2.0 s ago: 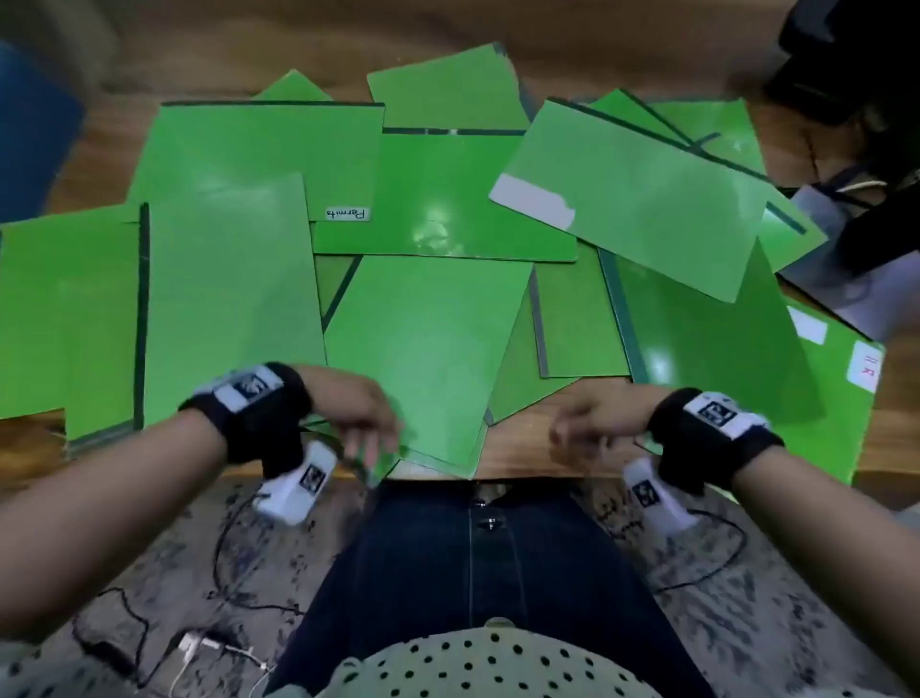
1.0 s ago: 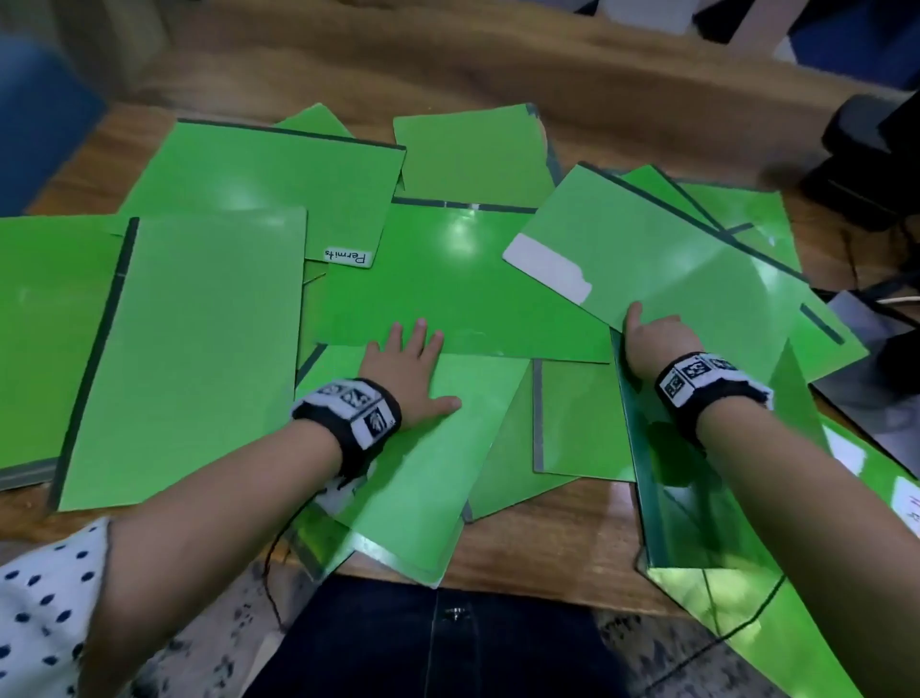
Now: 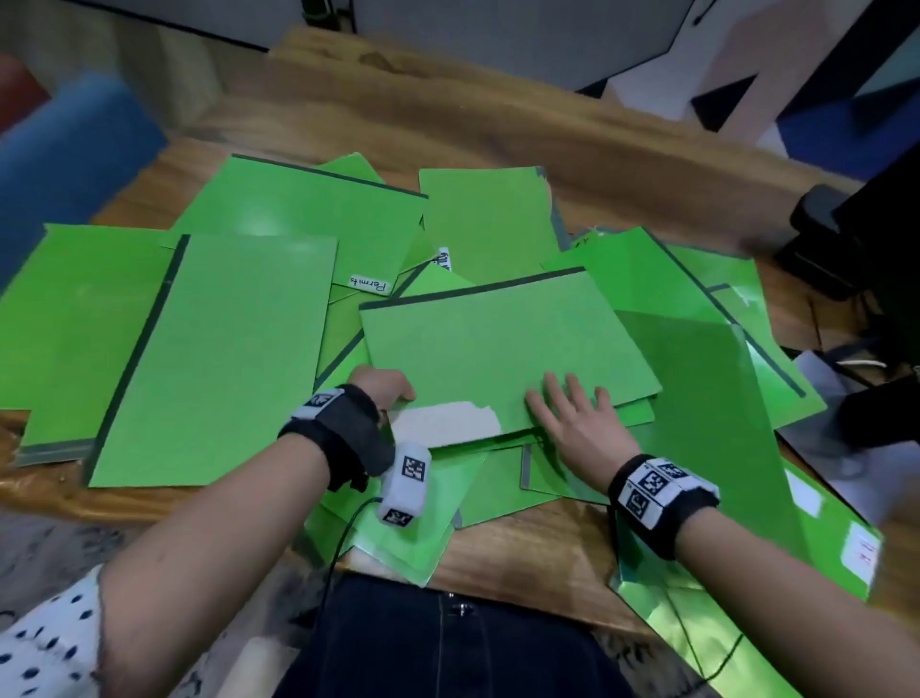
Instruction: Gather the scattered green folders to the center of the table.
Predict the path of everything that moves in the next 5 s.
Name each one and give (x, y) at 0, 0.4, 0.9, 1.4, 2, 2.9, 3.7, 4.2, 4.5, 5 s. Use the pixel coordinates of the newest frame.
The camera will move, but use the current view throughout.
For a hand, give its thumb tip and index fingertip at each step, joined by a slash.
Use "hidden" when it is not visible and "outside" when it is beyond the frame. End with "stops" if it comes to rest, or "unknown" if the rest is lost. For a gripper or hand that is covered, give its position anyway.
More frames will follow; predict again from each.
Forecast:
light green folder with torn white label: (506, 357) (497, 354) (514, 325) (600, 172) (548, 222) (540, 234) (542, 235) (586, 254) hidden hidden
bright green glossy folder: (625, 414) (623, 403) (641, 393) (582, 180) (541, 230) (533, 242) (535, 243) (585, 271) (595, 225) hidden
light green folder with dark spine: (424, 504) (424, 504) (424, 504) (426, 415) (454, 426) (382, 404) (293, 361) (341, 147) (458, 274) (474, 363)
pale green folder with black spine: (223, 357) (223, 357) (223, 357) (223, 357) (223, 357) (236, 332) (216, 231) (540, 192) (512, 419) (491, 519)
left hand: (412, 400)/(396, 398) (396, 403)/(354, 388) (416, 330)/(411, 326) (404, 335)/(369, 316) (418, 403)/(381, 389) (328, 388)/(288, 373) (239, 335)/(206, 311) (318, 146)/(287, 89) (382, 284)/(347, 282) (422, 350)/(392, 348)
right hand: (573, 425)/(536, 385) (547, 435)/(526, 395) (561, 407)/(548, 362) (672, 228)/(678, 205) (610, 266)/(622, 241) (604, 263)/(619, 233) (600, 263)/(620, 237) (642, 244)/(649, 226) (621, 247)/(629, 247) (545, 354)/(578, 348)

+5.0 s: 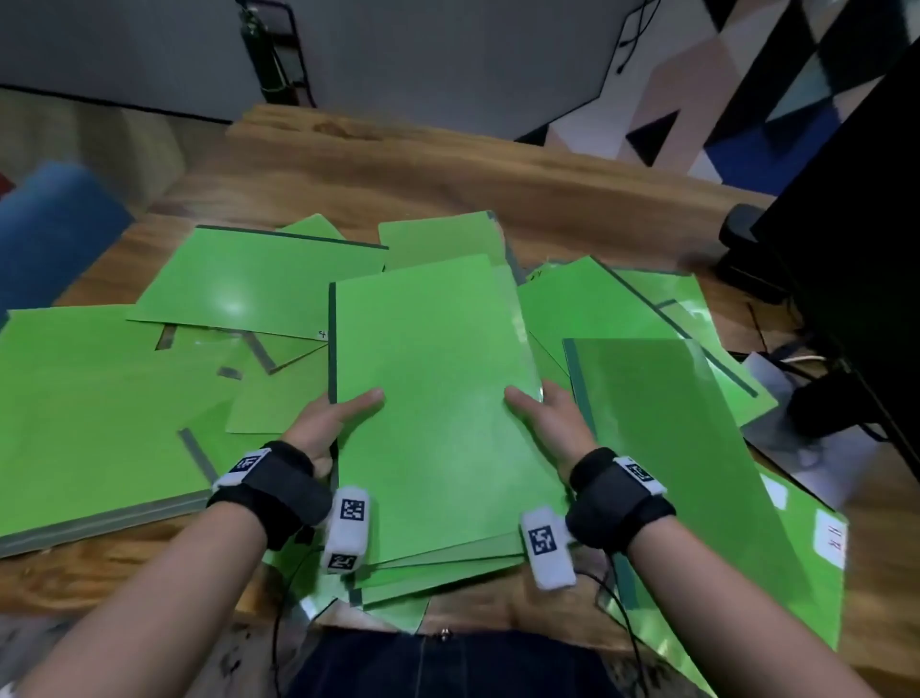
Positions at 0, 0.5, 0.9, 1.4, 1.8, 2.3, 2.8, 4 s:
light green folder with dark spine: (431, 403) (408, 389) (408, 397) (430, 375) (435, 381) (432, 406) (425, 401) (387, 411)
dark green folder with teal spine: (676, 446) (674, 437) (669, 444) (632, 255) (653, 279) (603, 393) (592, 379) (498, 446)
vivid green folder with dark spine: (618, 309) (618, 309) (618, 309) (618, 309) (618, 309) (618, 309) (613, 310) (625, 495)
left hand: (389, 394)/(362, 395) (366, 395)/(344, 380) (367, 402)/(339, 387) (393, 373)/(368, 368) (398, 382)/(373, 373) (395, 398)/(366, 406) (391, 394)/(348, 398) (378, 423)/(318, 434)
right hand: (505, 385)/(538, 375) (568, 467)/(648, 429) (583, 469)/(621, 460) (711, 291)/(700, 258) (738, 218)/(723, 193) (632, 368)/(678, 367) (623, 356)/(688, 328) (531, 407)/(561, 355)

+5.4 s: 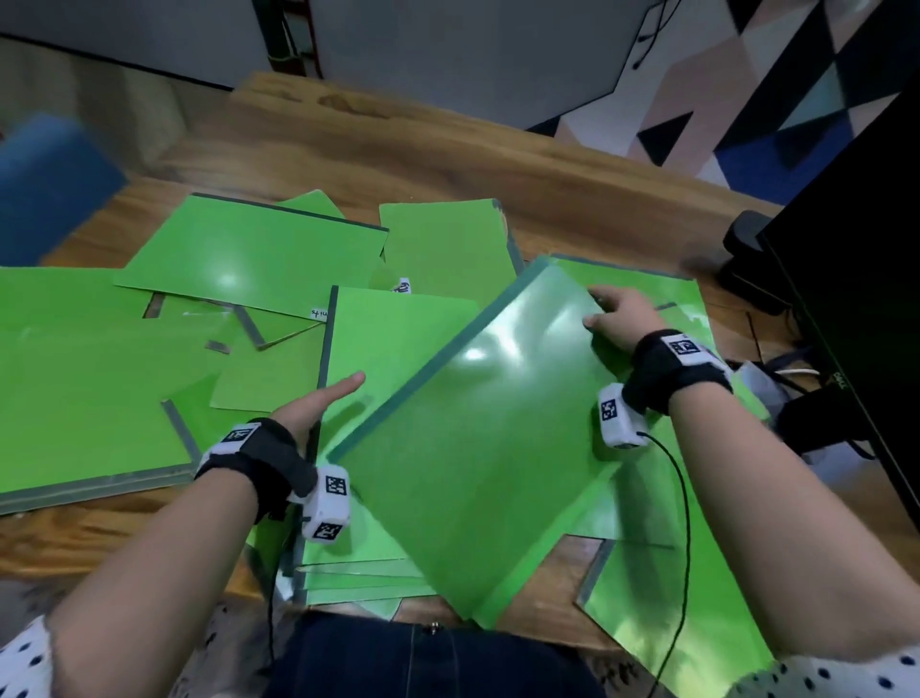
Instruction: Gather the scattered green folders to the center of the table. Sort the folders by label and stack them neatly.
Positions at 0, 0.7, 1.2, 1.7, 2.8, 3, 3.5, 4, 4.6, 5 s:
light green folder with dark spine: (377, 360) (362, 339) (351, 343) hidden hidden hidden hidden hidden hidden hidden
dark green folder with teal spine: (489, 432) (449, 454) (481, 408) (448, 396) (529, 360) (534, 349) (539, 342) (495, 338) (488, 367) (488, 380)
vivid green folder with dark spine: (532, 561) (510, 563) (506, 570) hidden hidden hidden hidden hidden hidden hidden
green folder labeled Permits: (259, 256) (259, 256) (259, 256) (259, 256) (264, 279) (259, 283) (186, 252) stops
green folder labeled ADMIN: hidden hidden hidden hidden (416, 426) (416, 426) (432, 430) (320, 299) (288, 312) (314, 334)
left hand: (378, 376)/(338, 395) (388, 428)/(345, 436) (384, 389)/(329, 415) (415, 374)/(365, 377) (336, 363)/(333, 367) (366, 371)/(353, 380) (412, 420)/(396, 411) (271, 245)/(268, 223) (298, 229)/(315, 213) (314, 274)/(332, 269)
right hand: (591, 327)/(591, 295) (513, 446)/(562, 444) (541, 372)/(573, 342) (503, 371)/(535, 381) (567, 318)/(622, 323) (574, 307)/(624, 318) (573, 299)/(617, 317) (540, 302)/(580, 322) (532, 336)/(567, 362) (527, 362)/(556, 389)

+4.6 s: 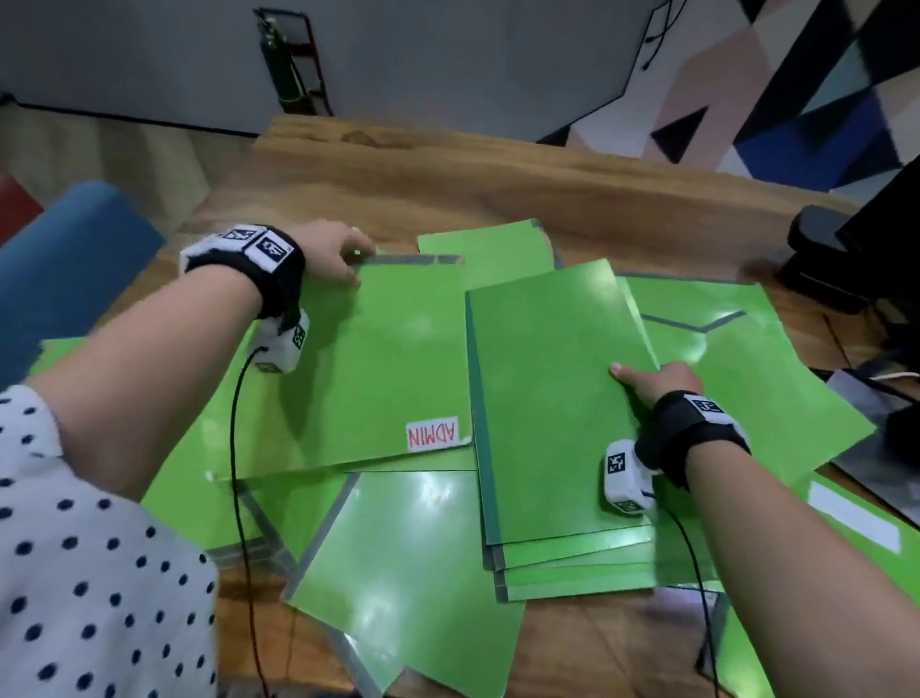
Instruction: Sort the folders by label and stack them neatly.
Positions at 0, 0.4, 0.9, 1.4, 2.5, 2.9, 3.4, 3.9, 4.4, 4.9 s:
dark green folder with teal spine: (561, 403) (554, 414) (556, 415) (556, 407) (618, 374) (613, 376) (616, 370) (641, 386) hidden hidden
green folder labeled Permits: (241, 313) (241, 313) (263, 314) (162, 328) (571, 613) (580, 631) (515, 373) (573, 579) (581, 322) (576, 327)
green folder labeled ADMIN: (352, 367) (369, 381) (389, 385) (356, 394) (524, 435) (531, 456) (529, 515) (548, 428) (570, 424) (553, 427)
green folder with black scribble: (357, 255) (357, 255) (357, 255) (357, 255) (357, 255) (357, 255) (357, 255) (357, 255) (357, 255) (340, 310)
left hand: (356, 278)/(369, 259) (364, 318)/(380, 311) (389, 340)/(397, 296) (388, 333)/(379, 295) (458, 403)/(414, 386) (475, 471)/(430, 459) (453, 537)/(425, 516) (464, 414)/(449, 395) (518, 451)/(473, 401) (353, 415)/(312, 384)
right hand: (610, 367)/(648, 391) (598, 392)/(630, 417) (601, 391)/(635, 416) (612, 402)/(648, 425) (626, 448)/(647, 465) (613, 453)/(631, 468) (611, 451)/(635, 462) (623, 416)/(634, 448) (607, 433)/(635, 461) (595, 430)/(631, 460)

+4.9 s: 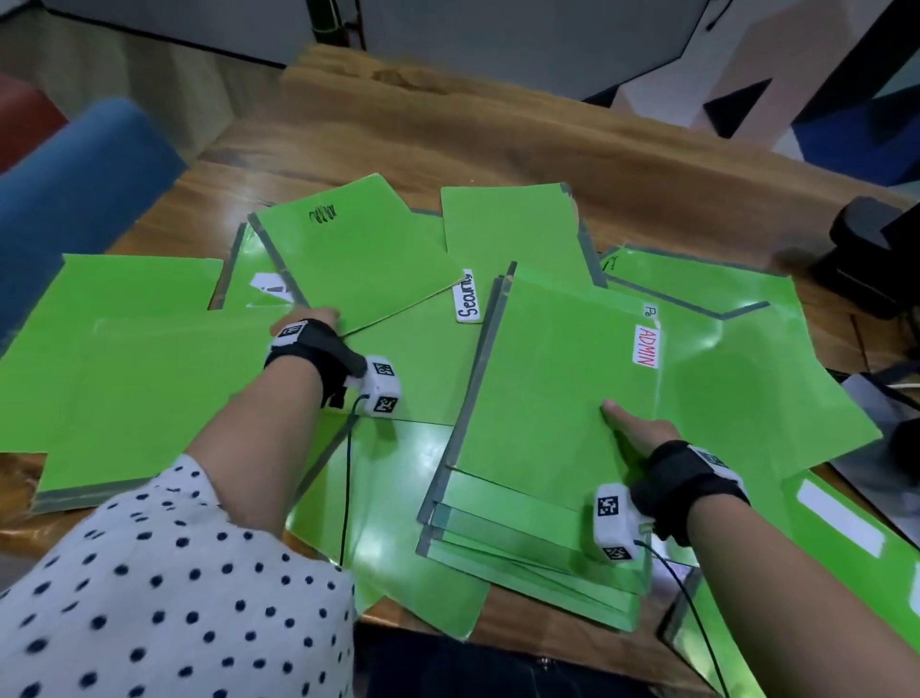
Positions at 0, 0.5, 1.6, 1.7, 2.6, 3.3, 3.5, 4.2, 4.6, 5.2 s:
green folder labeled ADMIN: (553, 396) (558, 389) (568, 395) (574, 391) (584, 399) (600, 392) (595, 395) (574, 398) (625, 373) (628, 380)
green folder with black scribble: (352, 252) (381, 216) (418, 354) (422, 377) (439, 376) (439, 385) (416, 381) (509, 178) (473, 248) (522, 176)
yellowish green folder: (410, 360) (410, 360) (309, 333) (304, 367) (370, 489) (370, 522) (337, 516) hidden hidden (476, 373)
translucent green folder: hidden hidden hidden hidden hidden (521, 445) (501, 437) (478, 386) (494, 428) (501, 451)
left hand: (357, 360)/(320, 325) (337, 244)/(338, 279) (346, 399)/(308, 408) (356, 443)/(327, 461) (346, 374)/(331, 361) (374, 371)/(343, 349) (336, 312)/(323, 304) (405, 80)/(423, 63) (392, 225)/(396, 191) (427, 180)/(425, 143)
right hand: (595, 403)/(627, 437) (619, 387)/(627, 424) (639, 390)/(636, 420) (636, 390)/(634, 421) (613, 395)/(613, 433) (610, 417)/(628, 435) (607, 416)/(623, 435) (612, 420)/(628, 439) stops

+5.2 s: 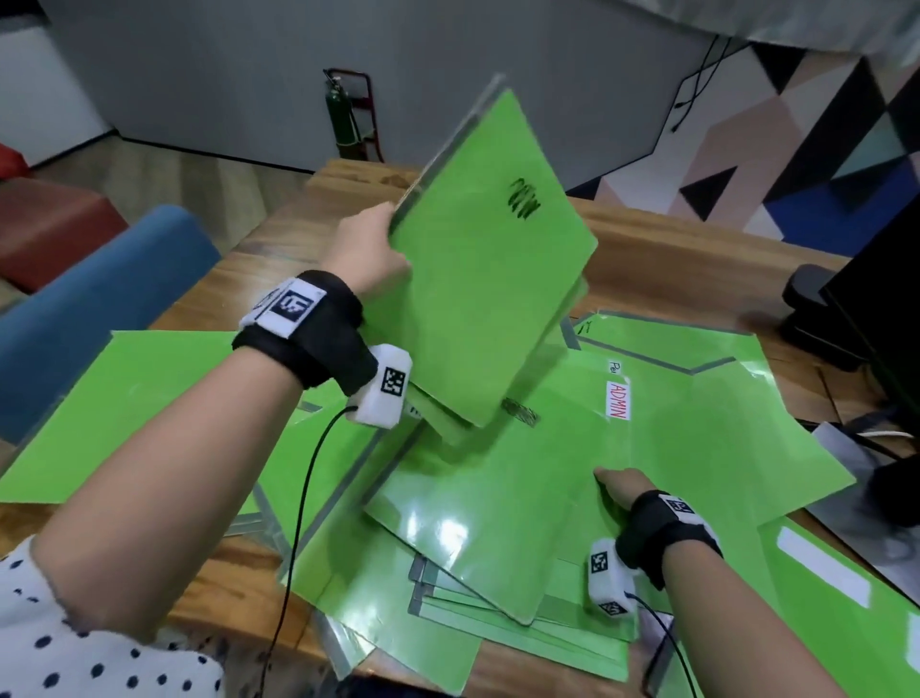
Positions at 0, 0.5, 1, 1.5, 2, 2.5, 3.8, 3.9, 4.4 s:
green folder labeled ADMIN: (604, 432) (613, 415) hidden hidden hidden hidden hidden hidden hidden
green folder with black scribble: (482, 259) (479, 448) (521, 453) (547, 474) (541, 460) (536, 427) (473, 423) (477, 425) (482, 440)
yellowish green folder: (446, 417) (503, 591) hidden hidden hidden hidden hidden hidden hidden
green folder with gray spine: hidden hidden (696, 477) (696, 477) (696, 477) (696, 477) (643, 500) (667, 461) (660, 418)
left hand: (405, 265)/(404, 238) (410, 461)/(393, 429) (452, 482)/(435, 449) (492, 487)/(456, 441) (506, 441)/(459, 450) (495, 415)/(436, 409) (436, 417)/(374, 423) (438, 420)/(379, 425) (444, 429)/(383, 440)
right hand: (595, 472)/(611, 489) (596, 465)/(613, 487) (593, 464)/(615, 488) (595, 464)/(624, 486) (585, 442)/(632, 469) (607, 417)/(628, 437) (650, 510)/(736, 490) (683, 460)/(765, 451) (668, 432)/(700, 462)

